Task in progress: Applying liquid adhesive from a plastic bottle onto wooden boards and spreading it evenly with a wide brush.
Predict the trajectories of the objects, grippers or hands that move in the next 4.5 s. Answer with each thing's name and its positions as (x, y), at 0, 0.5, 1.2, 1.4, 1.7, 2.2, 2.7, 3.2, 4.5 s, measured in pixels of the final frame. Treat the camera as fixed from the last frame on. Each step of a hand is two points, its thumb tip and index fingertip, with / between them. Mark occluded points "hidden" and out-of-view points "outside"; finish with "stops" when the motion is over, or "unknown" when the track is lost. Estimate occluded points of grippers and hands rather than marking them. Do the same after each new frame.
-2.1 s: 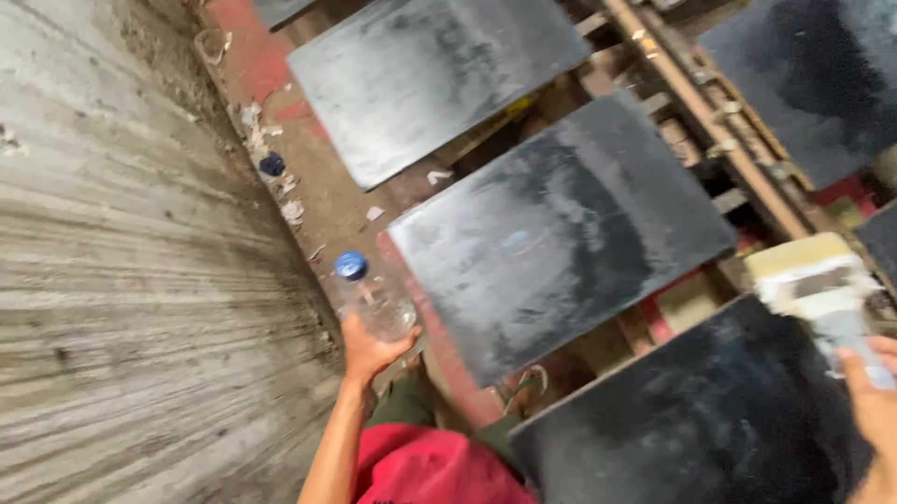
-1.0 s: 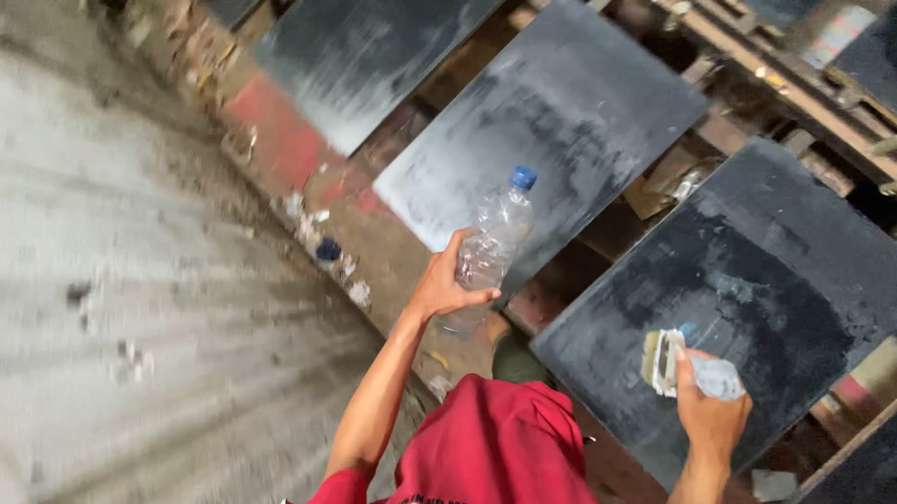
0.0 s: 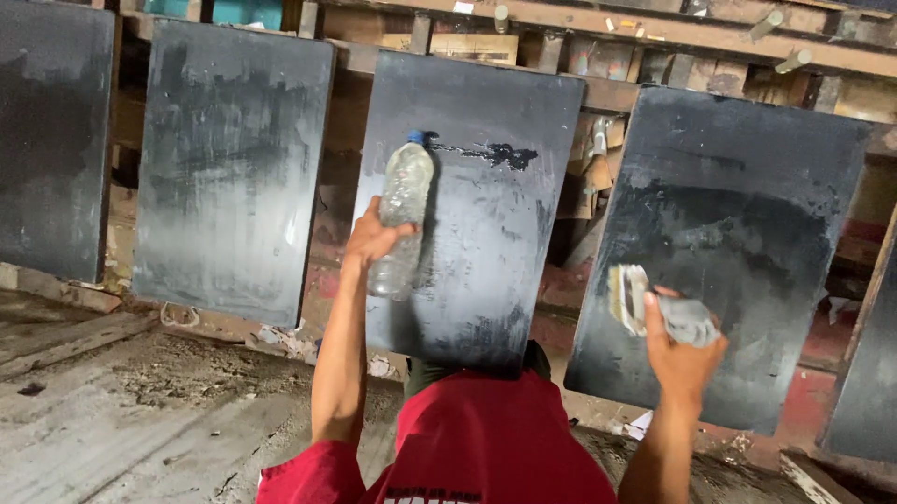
clear plastic bottle with blue cap: (401, 214) (379, 241) (305, 325) (286, 326) (294, 330) (285, 327) (310, 329) (314, 343) (329, 351)
wide brush with wrapped handle: (662, 311) (560, 158) (585, 110) (413, 129) (374, 142) (453, 175) (566, 71) (392, 59) (451, 49)
left hand: (416, 231)/(390, 208) (393, 278)/(373, 225) (325, 363)/(285, 310) (306, 360)/(277, 303) (313, 360)/(284, 296) (302, 360)/(290, 307) (332, 357)/(312, 312) (345, 363)/(308, 322) (356, 369)/(325, 329)
right hand: (647, 296)/(653, 297) (544, 147)/(567, 151) (558, 101)/(580, 109) (405, 132)/(408, 123) (354, 143)/(377, 152) (443, 185)/(450, 167) (542, 96)/(552, 102) (374, 64)/(389, 67) (443, 65)/(449, 69)

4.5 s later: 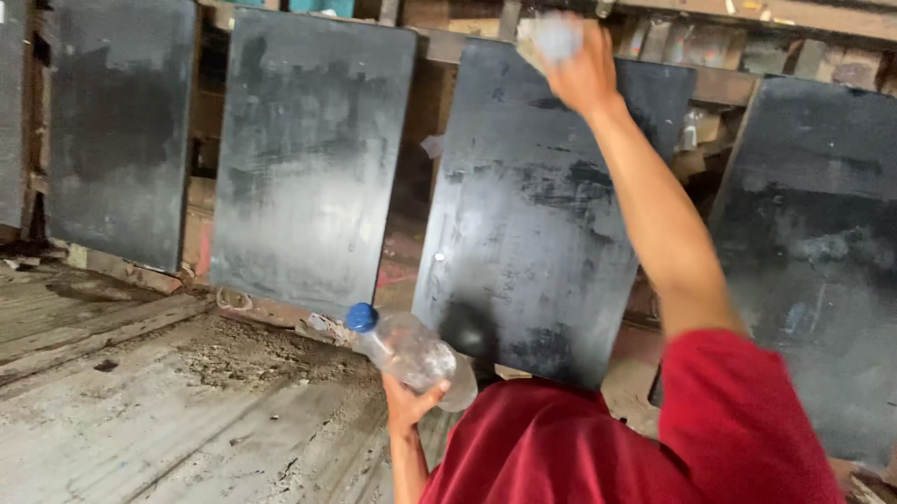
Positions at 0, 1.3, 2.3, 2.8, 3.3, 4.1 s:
clear plastic bottle with blue cap: (415, 357) (305, 259) (250, 141) (247, 127) (225, 144) (159, 223)
wide brush with wrapped handle: (547, 39) (557, 410) (427, 151) (359, 103) (364, 66) (242, 23)
left hand: (444, 377)/(408, 333) (308, 274)/(309, 230) (254, 140)/(250, 127) (241, 129)/(276, 122) (221, 168)/(235, 137) (157, 245)/(165, 199)
right hand: (537, 56)/(541, 60) (544, 389)/(565, 402) (413, 138)/(421, 145) (352, 97)/(367, 107) (358, 87)/(366, 81) (255, 26)/(242, 4)

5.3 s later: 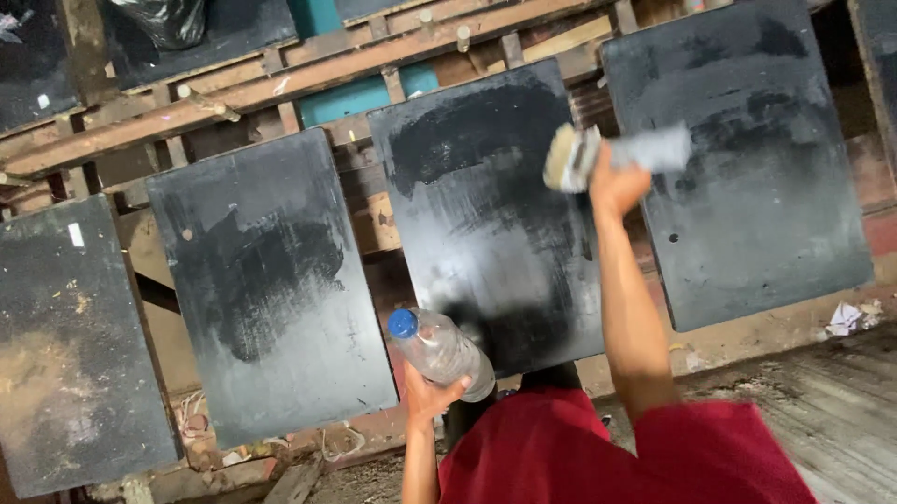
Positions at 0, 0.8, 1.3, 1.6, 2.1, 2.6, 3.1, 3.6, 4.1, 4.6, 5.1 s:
clear plastic bottle with blue cap: (443, 354) (350, 440) (320, 277) (301, 248) (233, 252) (286, 278) (244, 392) (199, 427) (191, 437) (188, 424) (190, 438)
wide brush with wrapped handle: (611, 155) (542, 70) (616, 217) (559, 247) (406, 203) (397, 194) (136, 187) (291, 137) (209, 242) (199, 245) (251, 152)
left hand: (467, 376)/(435, 336) (369, 451)/(342, 414) (311, 272)/(315, 257) (290, 237)/(304, 233) (225, 241)/(238, 239) (277, 281)/(279, 261) (250, 422)/(229, 370) (205, 454)/(191, 398) (201, 460)/(183, 404) (195, 450)/(182, 390) (204, 462)/(179, 417)
right hand: (607, 137)/(619, 151) (547, 45)/(568, 58) (605, 201)/(636, 211) (548, 231)/(584, 238) (397, 200)/(408, 200) (381, 189)/(391, 192) (164, 191)/(154, 174) (291, 154)/(285, 122) (231, 245)/(198, 236) (214, 250)/(197, 235) (270, 169)/(275, 167)

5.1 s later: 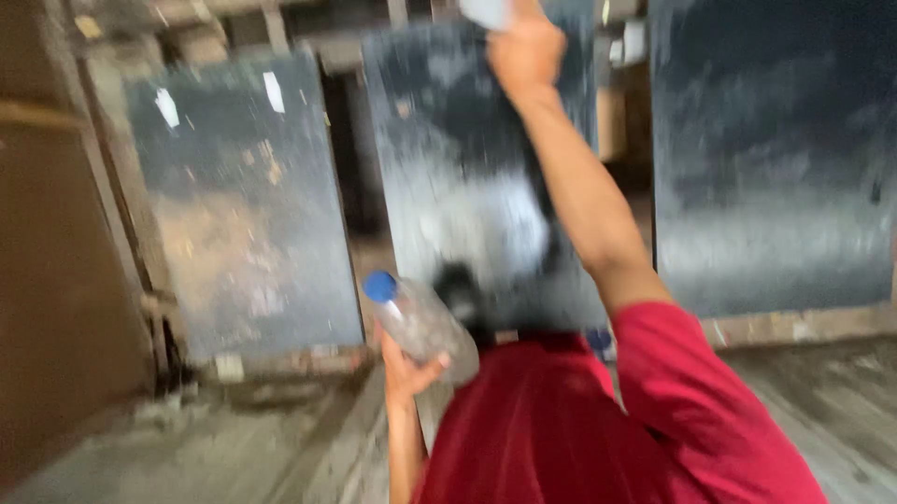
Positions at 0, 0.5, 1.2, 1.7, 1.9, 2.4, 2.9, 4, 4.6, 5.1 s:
clear plastic bottle with blue cap: (425, 329) (396, 359) (397, 387) (515, 390) (582, 388) (673, 374) (618, 349) outside outside outside
wide brush with wrapped handle: (491, 11) (509, 123) (533, 270) (844, 175) outside outside (761, 287) outside outside outside
left hand: (447, 355)/(407, 306) (435, 383)/(383, 342) (415, 415)/(377, 363) (542, 412)/(491, 357) (614, 417)/(558, 356) (699, 403)/(652, 341) (637, 369)/(593, 314) outside outside outside
right hand: (505, 38)/(513, 36) (492, 111)/(489, 97) (536, 277)/(525, 269) (846, 165)/(841, 169) (889, 136)/outside outside (767, 284)/(773, 298) outside outside outside

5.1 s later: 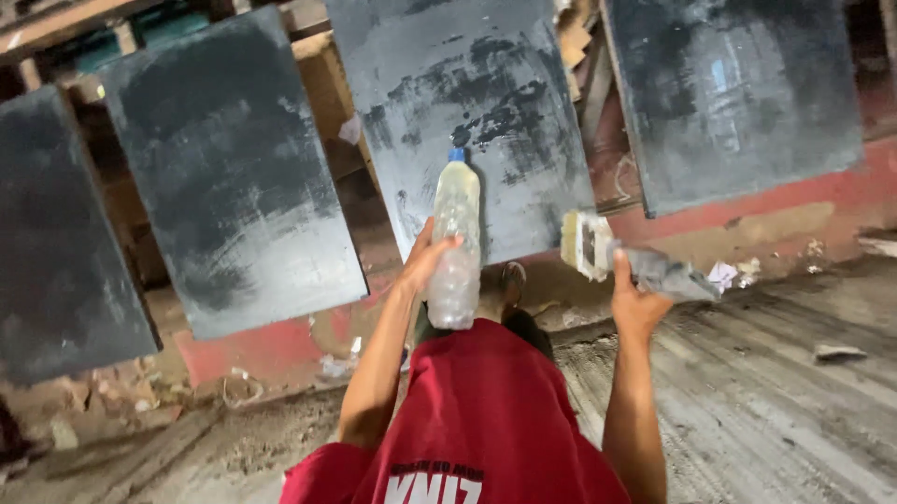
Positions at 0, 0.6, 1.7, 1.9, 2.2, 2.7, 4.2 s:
clear plastic bottle with blue cap: (455, 241) (492, 284) (371, 355) (359, 352) (351, 356) (366, 350) (448, 359)
wide brush with wrapped handle: (634, 260) (604, 130) (567, 152) (396, 212) (561, 98) (460, 68) outside
left hand: (461, 237)/(431, 218) (502, 293)/(480, 259) (389, 377)/(357, 346) (376, 369)/(338, 334) (374, 371)/(331, 334) (391, 363)/(345, 327) (470, 350)/(417, 362)
right hand: (617, 254)/(641, 253) (584, 125)/(603, 117) (552, 167)/(567, 156) (414, 222)/(409, 196) (540, 90)/(567, 95) (458, 56)/(476, 58) (521, 21)/(527, 4)

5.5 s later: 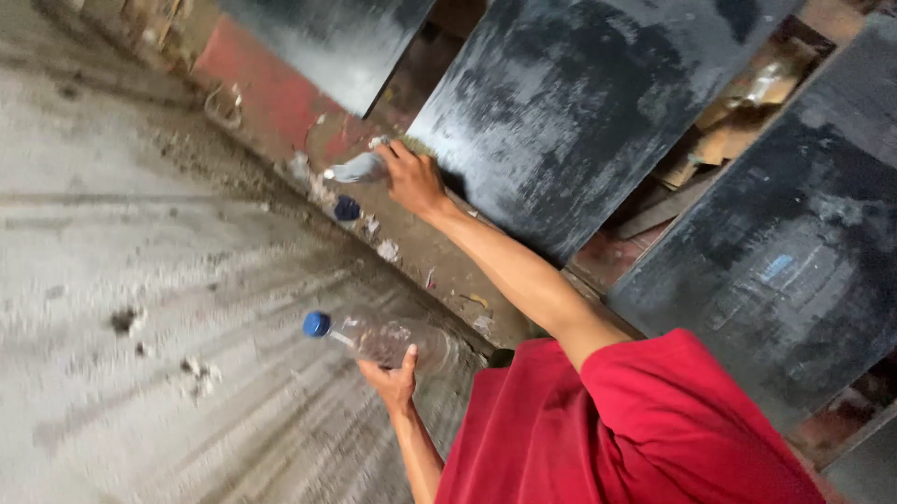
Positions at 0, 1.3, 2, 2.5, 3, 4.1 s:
clear plastic bottle with blue cap: (385, 340) (279, 151) (246, 105) (319, 95) (622, 257) (702, 301)
wide brush with wrapped handle: (364, 165) outside (374, 123) (751, 319) (740, 263) (754, 444)
left hand: (414, 348)/(369, 334) (295, 173)/(257, 133) (255, 136)/(222, 99) (343, 133)/(311, 65) (649, 295)/(636, 203) (747, 319)/(712, 264)
right hand: (391, 175)/(381, 155) outside (364, 113)/(369, 111) (757, 307)/(745, 335) (726, 276)/(751, 258) (746, 423)/(764, 444)

